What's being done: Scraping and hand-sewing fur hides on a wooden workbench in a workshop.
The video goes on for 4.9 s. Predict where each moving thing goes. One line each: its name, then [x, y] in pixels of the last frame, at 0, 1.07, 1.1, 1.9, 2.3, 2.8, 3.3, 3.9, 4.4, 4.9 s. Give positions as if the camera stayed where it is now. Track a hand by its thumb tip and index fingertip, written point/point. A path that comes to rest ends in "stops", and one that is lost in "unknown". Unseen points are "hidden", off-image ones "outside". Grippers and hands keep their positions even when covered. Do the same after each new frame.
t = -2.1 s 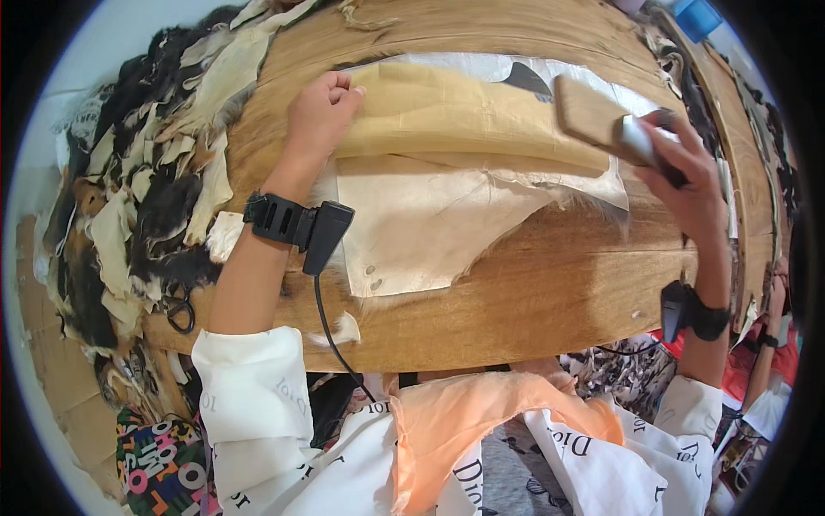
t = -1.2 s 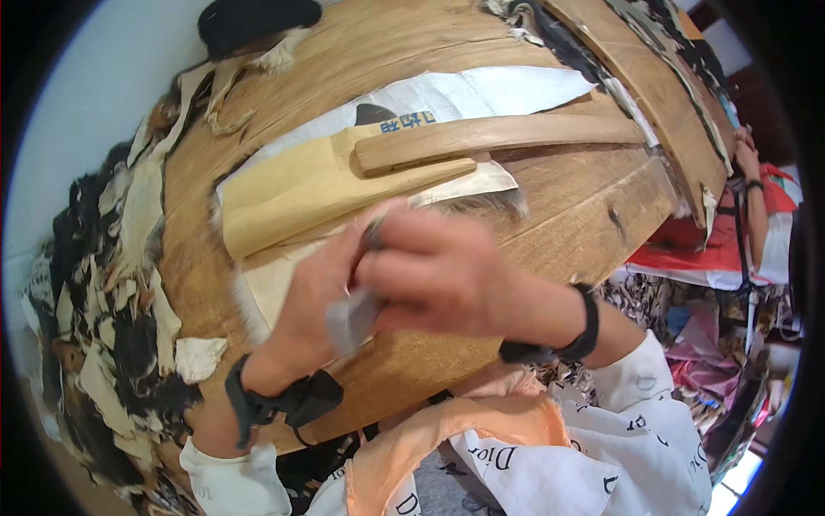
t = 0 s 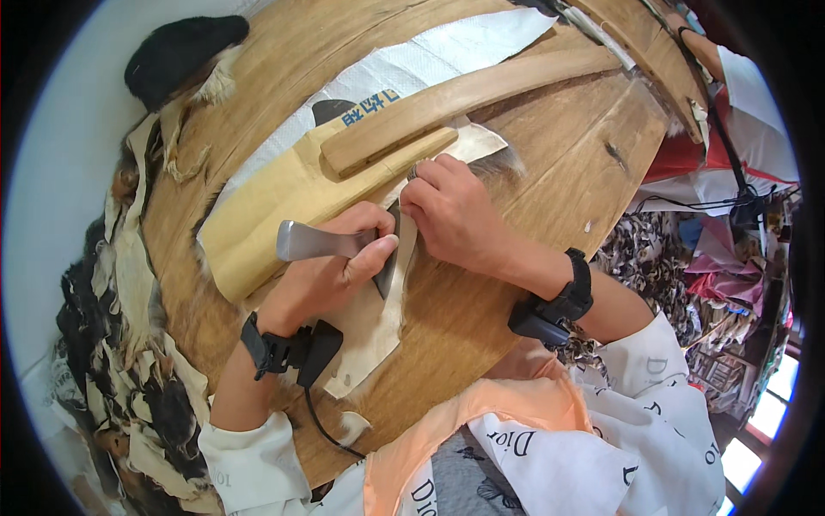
metal knife with curved blade: [346, 243] [341, 326] [342, 328] [417, 320] [500, 81] [501, 54] [575, 149] [391, 148] [422, 153] [422, 154]
long wooden plank: [474, 92] [474, 92] [474, 92] [474, 92] [488, 87] [478, 59] [486, 56] stops
yellow and white pattern sheet: [325, 178] [325, 178] [325, 178] [325, 178] [337, 155] [351, 170] [394, 129] [401, 134] stops
left hand: [388, 245]/[385, 241] [382, 324]/[376, 328] [383, 327]/[376, 331] [474, 328]/[475, 294] [337, 181]/[326, 170] [295, 163]/[274, 169] [369, 120]/[343, 57] [436, 137]/[434, 141] [467, 148]/[449, 155] [479, 166]/[453, 159]
right hand: [410, 208]/[414, 204] [426, 238]/[437, 237] [429, 239]/[440, 238] [437, 326]/[412, 306] [498, 92]/[478, 64] [489, 63]/[482, 48] [535, 143]/[556, 112] [491, 150]/[496, 137] [490, 181]/[491, 173] [483, 158]/[482, 153]

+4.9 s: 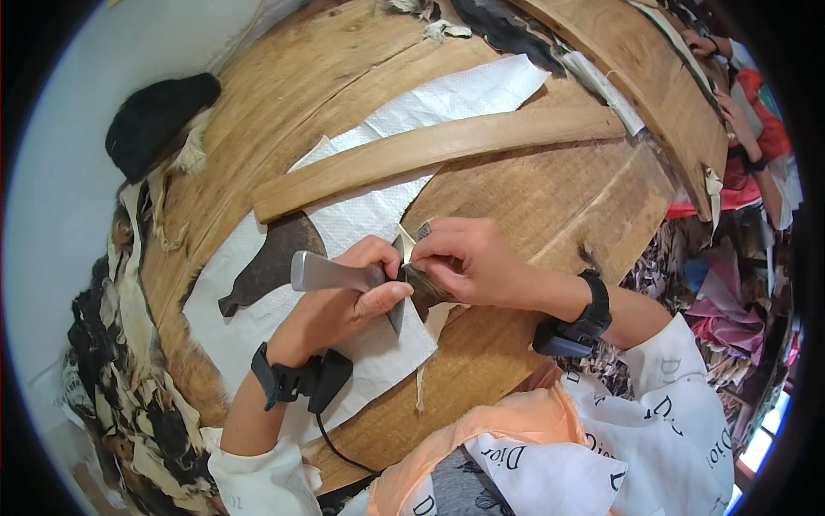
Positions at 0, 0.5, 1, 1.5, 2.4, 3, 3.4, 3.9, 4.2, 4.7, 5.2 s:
metal knife with curved blade: [355, 277] [312, 281] [414, 150] [437, 140] [439, 160] [442, 187] [314, 363] [296, 420] [311, 425] [303, 421] [293, 407]
long wooden plank: [441, 142] [441, 142] [452, 142] [412, 137] [391, 185] [349, 239] stops
yellow and white pattern sheet: [333, 252] [333, 252] [333, 252] [317, 257] [263, 287] stops
thin strip of hide: [433, 329] [433, 329] [433, 329] [433, 329] [449, 439] hidden hidden hidden hidden hidden hidden
small grey fur offcut: [415, 264] [484, 353] [484, 353] [484, 353] [433, 449] hidden hidden hidden hidden hidden hidden
small brown fur offcut: hidden hidden hidden hidden hidden hidden hidden hidden hidden [320, 423] [307, 435]
left hand: [409, 293]/[389, 277] [356, 266]/[358, 271] [364, 393]/[332, 345] [237, 290]/[231, 277] [438, 420]/[435, 406] [301, 461]/[296, 452] [323, 454]/[307, 439] [324, 439]/[317, 431] [331, 435]/[322, 429] [315, 430]/[306, 422] [294, 440]/[289, 433]
right hand: [426, 269]/[424, 265] [434, 244]/[418, 206] [400, 168]/[389, 143] [422, 162]/[392, 116] [436, 174]/[405, 148] [410, 200]/[417, 186] [300, 338]/[270, 338] [300, 430]/[289, 419] [309, 430]/[296, 423] [313, 430]/[296, 425] [301, 422]/[289, 417]

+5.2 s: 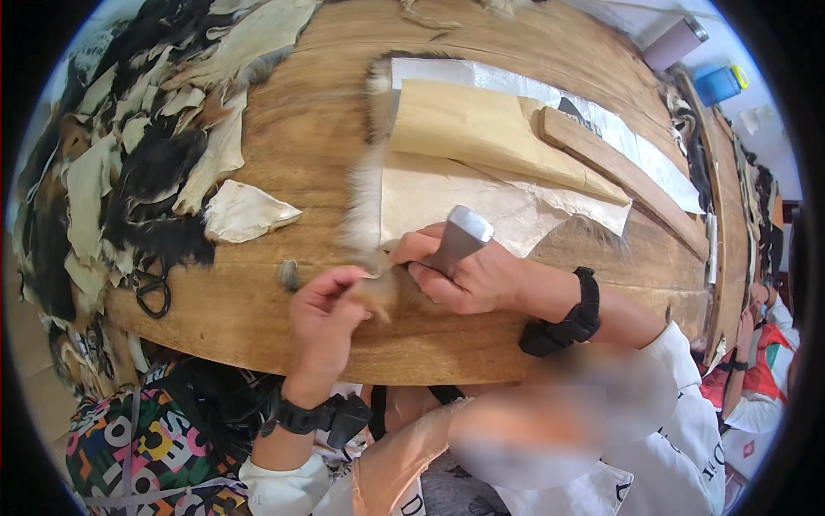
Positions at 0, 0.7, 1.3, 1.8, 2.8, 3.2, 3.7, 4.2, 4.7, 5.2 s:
metal knife with curved blade: [450, 245] [574, 178] [623, 175] [640, 195] stops
small brown fur offcut: [373, 295] [381, 413] hidden hidden hidden hidden hidden hidden hidden hidden
leaf-shaped hide patch with tan fur: [247, 213] [247, 213] [262, 203] [310, 263] [367, 301] [382, 286] [389, 297] [391, 291] [390, 284] [378, 280]
left hand: [365, 289]/[367, 275] [281, 302]/[281, 297] [242, 232]/[240, 218] [291, 300]/[275, 292] [340, 258]/[335, 269] [352, 238]/[347, 227] [386, 271]/[399, 254] [391, 268]/[405, 254] [394, 261]/[407, 254] [362, 253]/[367, 244]
right hand: [422, 271]/[406, 256] [527, 202]/[524, 187] [616, 185]/[619, 157] [491, 251]/[476, 227] [420, 317]/[430, 346] [433, 314]/[451, 333] [422, 288]/[438, 275] [422, 287]/[436, 276] [426, 279]/[436, 275] [547, 261]/[556, 249]

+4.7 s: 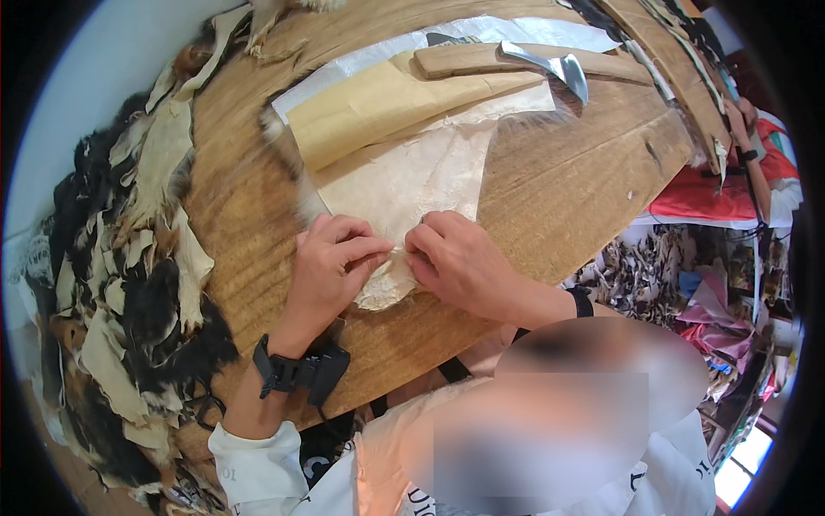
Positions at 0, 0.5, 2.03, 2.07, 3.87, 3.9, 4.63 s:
sewing needle with thread: hidden hidden [472, 190] [459, 204] [401, 250] [402, 249] [395, 238]
left hand: [380, 260]/[386, 247] [353, 271]/[352, 260] [357, 281]/[354, 274] [368, 269]/[364, 262] [380, 256]/[386, 249] [380, 256]/[386, 249] [383, 245]/[384, 238]
right hand: [415, 257]/[420, 249] [505, 175]/[506, 160] [495, 186]/[496, 181] [475, 200]/[475, 194] [409, 255]/[413, 221] [410, 255]/[411, 222] [416, 252]/[394, 224]

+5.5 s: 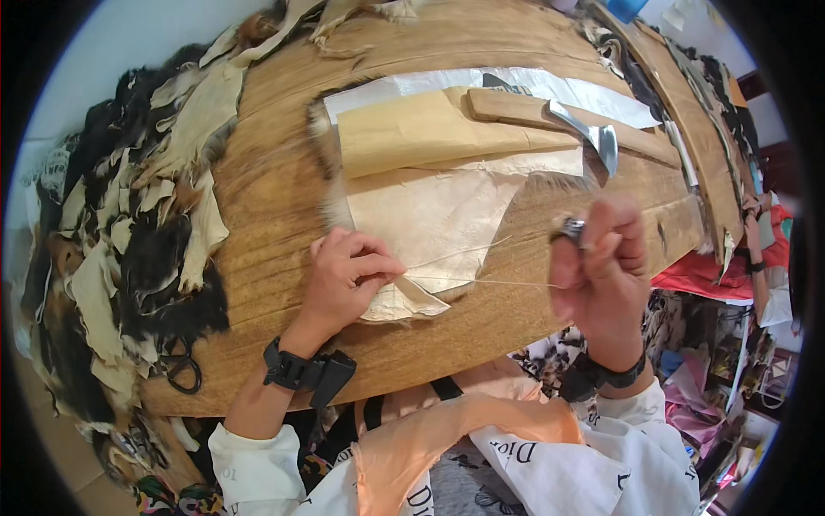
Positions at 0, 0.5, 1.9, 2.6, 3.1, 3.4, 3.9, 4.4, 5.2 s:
leaf-shaped hide patch with tan fur: [400, 299] [396, 308] [401, 309] [386, 291] [401, 308] [410, 307] [386, 307] [383, 306] [379, 305]
sewing needle with thread: [552, 285] [534, 344] [532, 351] [436, 314] [505, 335] [575, 370] [647, 315] hidden hidden
left hand: [387, 276]/[398, 269] [380, 280]/[393, 270] [385, 267]/[381, 263] [410, 352]/[420, 335] [391, 268]/[386, 265] [402, 276]/[405, 266] [402, 278]/[396, 285] [465, 243]/[475, 194] [316, 200]/[304, 178]
right hand: [605, 240]/[586, 233] [554, 337]/[543, 308] [549, 372]/[549, 368] [431, 320]/[430, 312] [524, 347]/[521, 349] [588, 380]/[589, 376] [649, 308]/[653, 300] [692, 196]/[691, 194] [665, 156]/[664, 156]

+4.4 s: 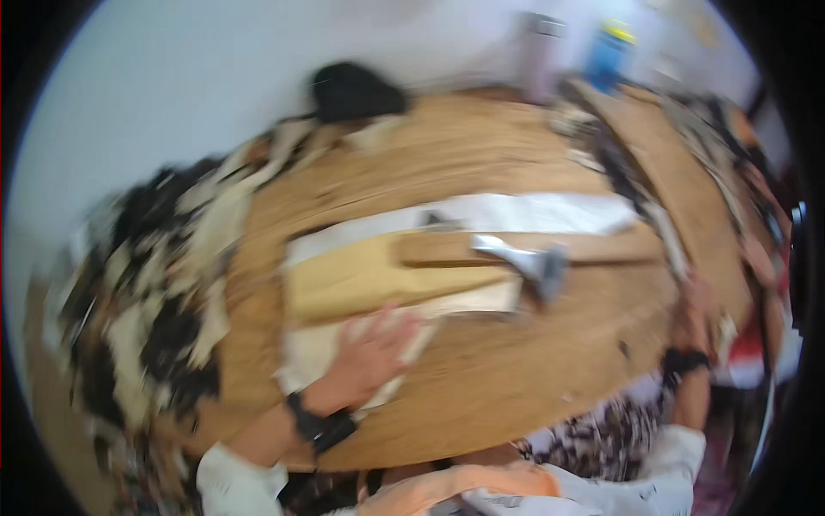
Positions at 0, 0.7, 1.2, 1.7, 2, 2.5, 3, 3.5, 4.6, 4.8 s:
long cream hide with dark fur edges: [222, 226] [222, 226] [227, 217] [246, 322] [266, 327] [238, 200] [304, 198] stops
long cream hide with grey fur: [122, 349] [122, 349] [122, 349] [122, 349] [122, 349] [122, 349] [117, 363] [92, 313] [114, 308] [138, 312]
left hand: [404, 366]/[414, 325] [281, 325]/[275, 305] [207, 253]/[213, 241] [202, 381]/[211, 369] [215, 397]/[224, 377] [148, 271]/[144, 248] [131, 323]/[128, 317] [70, 315]/[74, 310] [34, 304]/[19, 277] [48, 333]/[28, 311]
right hand: [687, 277]/[688, 273] [656, 239]/[656, 239] [568, 248]/[574, 247] [341, 188]/[355, 191] [306, 200]/[323, 197] [373, 111]/[379, 109] [515, 132]/[517, 133] [299, 221]/[305, 221] [264, 315]/[270, 296] [276, 299]/[278, 275]

